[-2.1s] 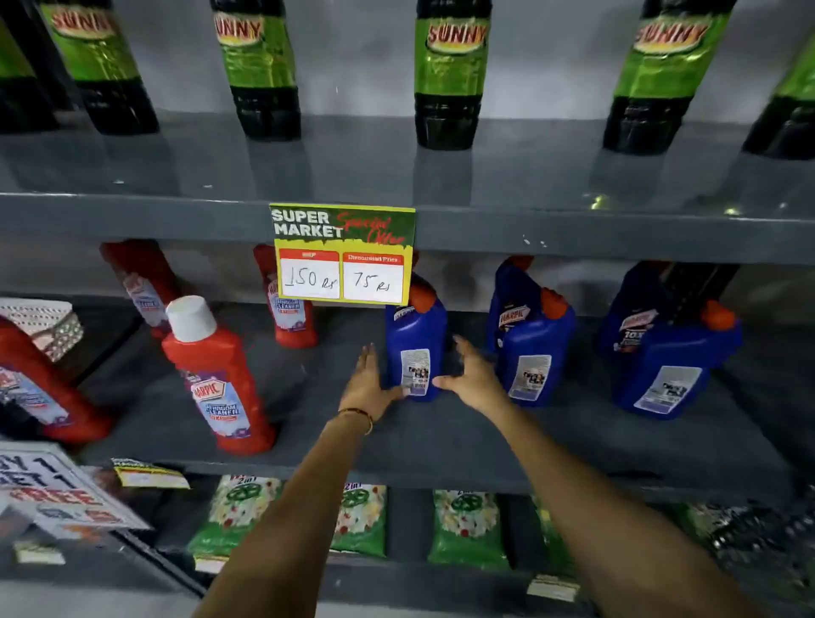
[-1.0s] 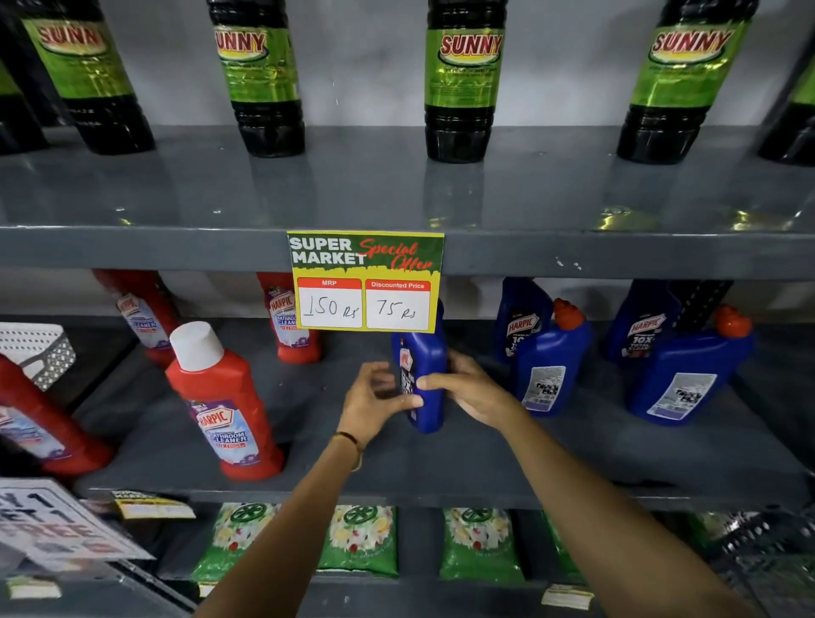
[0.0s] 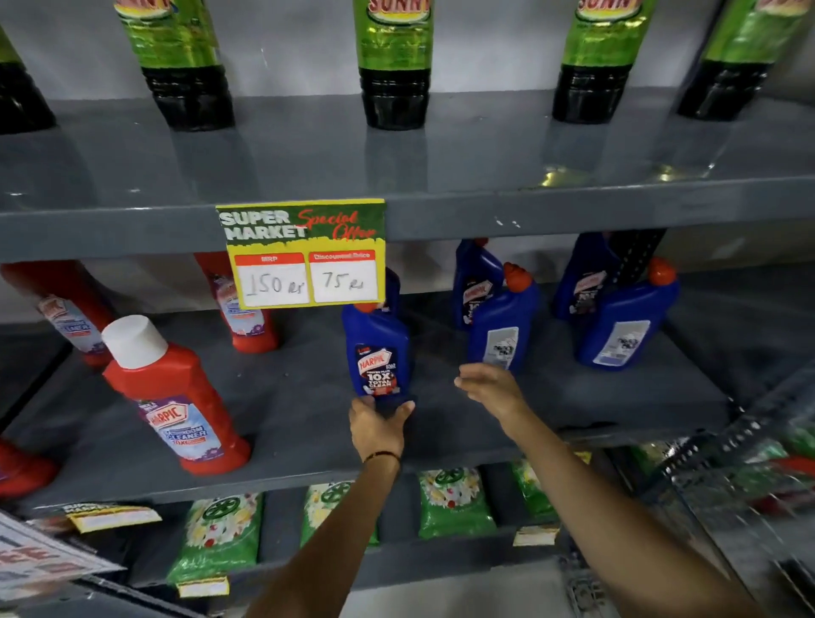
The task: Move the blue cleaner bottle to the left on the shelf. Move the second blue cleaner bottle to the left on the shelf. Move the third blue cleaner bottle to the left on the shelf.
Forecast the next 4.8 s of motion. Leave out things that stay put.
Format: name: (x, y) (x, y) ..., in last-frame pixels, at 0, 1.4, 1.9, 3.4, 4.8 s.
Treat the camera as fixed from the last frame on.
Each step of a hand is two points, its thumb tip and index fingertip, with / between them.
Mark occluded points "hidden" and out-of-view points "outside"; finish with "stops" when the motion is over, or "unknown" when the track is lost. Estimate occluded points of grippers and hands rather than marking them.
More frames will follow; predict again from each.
blue Harpic cleaner bottle: (503, 324) (522, 329) (508, 324) (504, 331) (504, 331)
left hand: (410, 404)/(374, 404) (511, 366)/(486, 340) (512, 362)/(484, 352) (632, 357)/(599, 331) (618, 354)/(593, 342)
right hand: (455, 383)/(459, 371) (530, 349)/(510, 328) (532, 337)/(514, 311) (638, 343)/(633, 331) (652, 338)/(638, 320)

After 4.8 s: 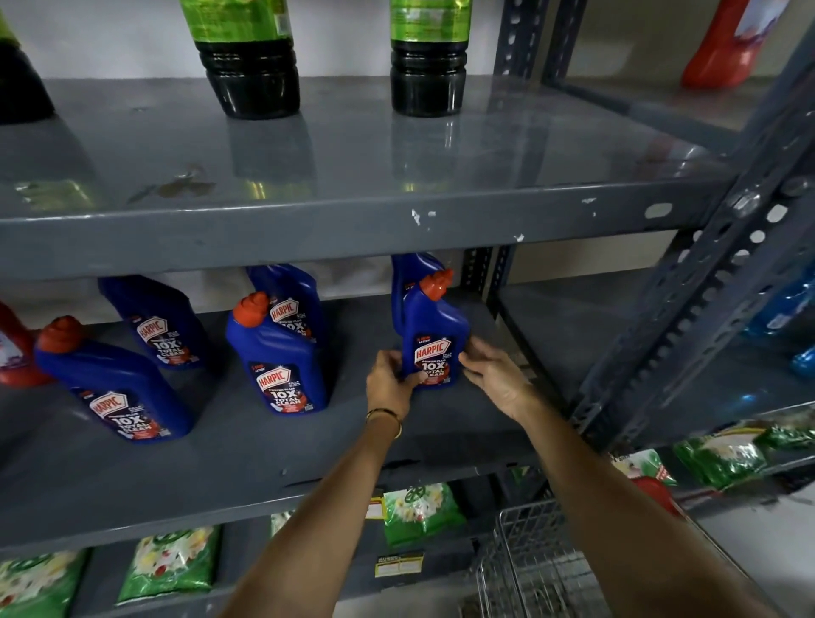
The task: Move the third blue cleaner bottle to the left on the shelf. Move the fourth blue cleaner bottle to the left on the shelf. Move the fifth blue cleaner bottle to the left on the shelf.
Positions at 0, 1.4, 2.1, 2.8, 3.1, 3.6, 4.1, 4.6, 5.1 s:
blue Harpic cleaner bottle: (276, 358) (276, 358) (276, 358) (276, 358) (276, 358) (278, 362) (278, 409) (279, 418) (279, 421)
blue Harpic cleaner bottle: (434, 335) (457, 393) stops
left hand: (425, 377)/(404, 363) (437, 436)/(418, 425) (423, 441)/(398, 427) (264, 443)/(261, 451) (257, 416)/(241, 409) (267, 406)/(268, 398) (259, 448)/(254, 439) (261, 460)/(255, 451) (189, 478)/(187, 463)
right hand: (457, 359)/(450, 337) (470, 428)/(471, 421) (472, 444)/(485, 417) (372, 470)/(394, 455) (321, 423)/(347, 398) (306, 396)/(316, 379) (309, 443)/(319, 423) (313, 453)/(325, 431) (305, 482)/(339, 462)

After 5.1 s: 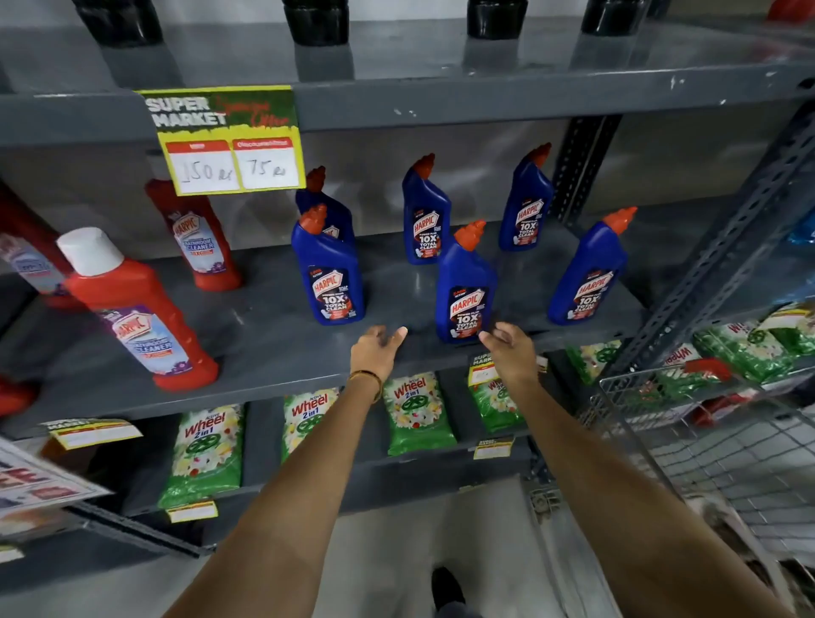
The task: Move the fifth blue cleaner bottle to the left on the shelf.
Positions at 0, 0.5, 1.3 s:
left hand: (405, 328)/(384, 328) (311, 323)/(301, 334) (321, 310)/(315, 310)
right hand: (482, 335)/(496, 327) (375, 327)/(386, 320) (353, 308)/(358, 299)

